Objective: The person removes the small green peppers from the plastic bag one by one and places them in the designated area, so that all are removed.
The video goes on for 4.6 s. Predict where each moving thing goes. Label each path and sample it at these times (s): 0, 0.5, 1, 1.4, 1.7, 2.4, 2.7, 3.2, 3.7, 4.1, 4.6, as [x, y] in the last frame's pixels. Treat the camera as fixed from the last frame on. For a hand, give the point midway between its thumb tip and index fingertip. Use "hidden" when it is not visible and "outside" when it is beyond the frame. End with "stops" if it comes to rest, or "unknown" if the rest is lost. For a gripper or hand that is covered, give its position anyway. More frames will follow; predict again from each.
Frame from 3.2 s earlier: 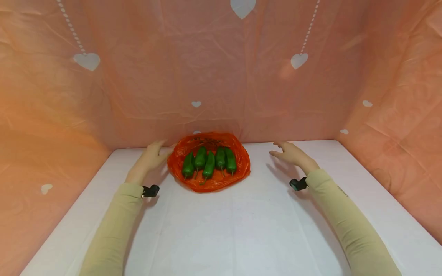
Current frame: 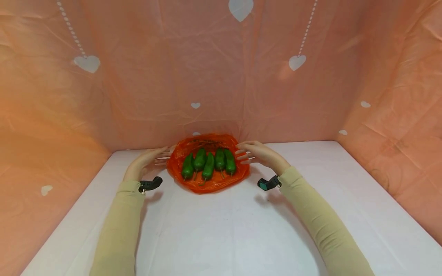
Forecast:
right hand: [235, 147] [234, 149] [234, 150] [233, 152] [232, 156] [229, 158] [229, 158] [227, 160] stops

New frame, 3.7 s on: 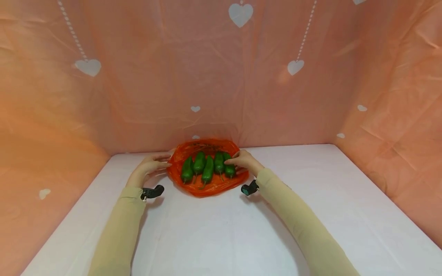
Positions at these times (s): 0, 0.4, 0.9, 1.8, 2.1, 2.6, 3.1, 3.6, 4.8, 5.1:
small green pepper: [229, 166] [229, 165] [229, 165] [228, 160] [227, 157] [230, 146] [234, 143] [243, 143] [259, 149] [261, 154]
right hand: [226, 163] [225, 163] [226, 164] [227, 159] [227, 156] [229, 147] [234, 142] [243, 142] [258, 150] [260, 153]

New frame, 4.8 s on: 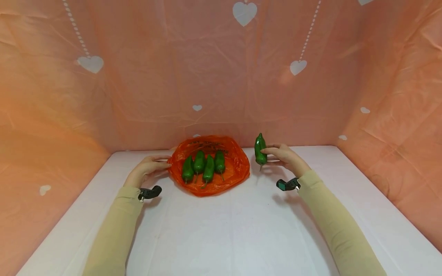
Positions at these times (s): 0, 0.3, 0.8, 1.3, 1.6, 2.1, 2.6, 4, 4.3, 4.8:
small green pepper: [260, 150] [262, 153] [262, 156] [261, 161] [261, 162] stops
right hand: [259, 150] [261, 153] [262, 158] [261, 161] [261, 162] [261, 161] [261, 162] [266, 152] [267, 148] [262, 142]

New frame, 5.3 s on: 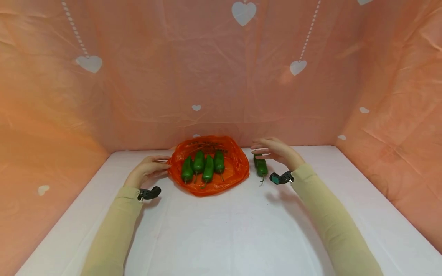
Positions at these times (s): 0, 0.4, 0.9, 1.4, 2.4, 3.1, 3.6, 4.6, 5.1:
right hand: [252, 142] [240, 145] [232, 146] [227, 151] [222, 156] [220, 157] stops

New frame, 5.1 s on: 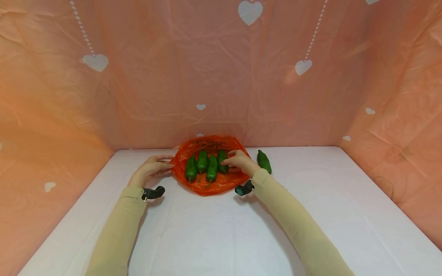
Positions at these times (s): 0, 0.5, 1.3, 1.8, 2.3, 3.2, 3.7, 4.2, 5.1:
small green pepper: [223, 162] [223, 162] [223, 162] [224, 161] [224, 159] [222, 149] [227, 147] [238, 143] [262, 140]
right hand: [221, 159] [221, 160] [219, 161] [223, 159] [222, 158] [221, 151] [227, 148] [238, 144] [262, 141]

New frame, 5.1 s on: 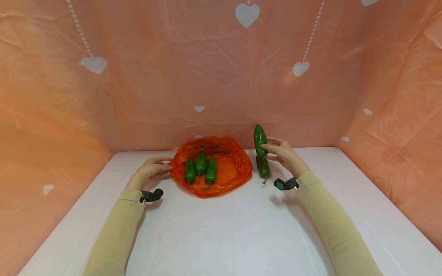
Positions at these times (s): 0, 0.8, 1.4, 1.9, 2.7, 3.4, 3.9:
small green pepper: [260, 141] [277, 146] [279, 152] [277, 157] [276, 164] stops
right hand: [260, 142] [277, 148] [279, 153] [278, 159] [276, 164] stops

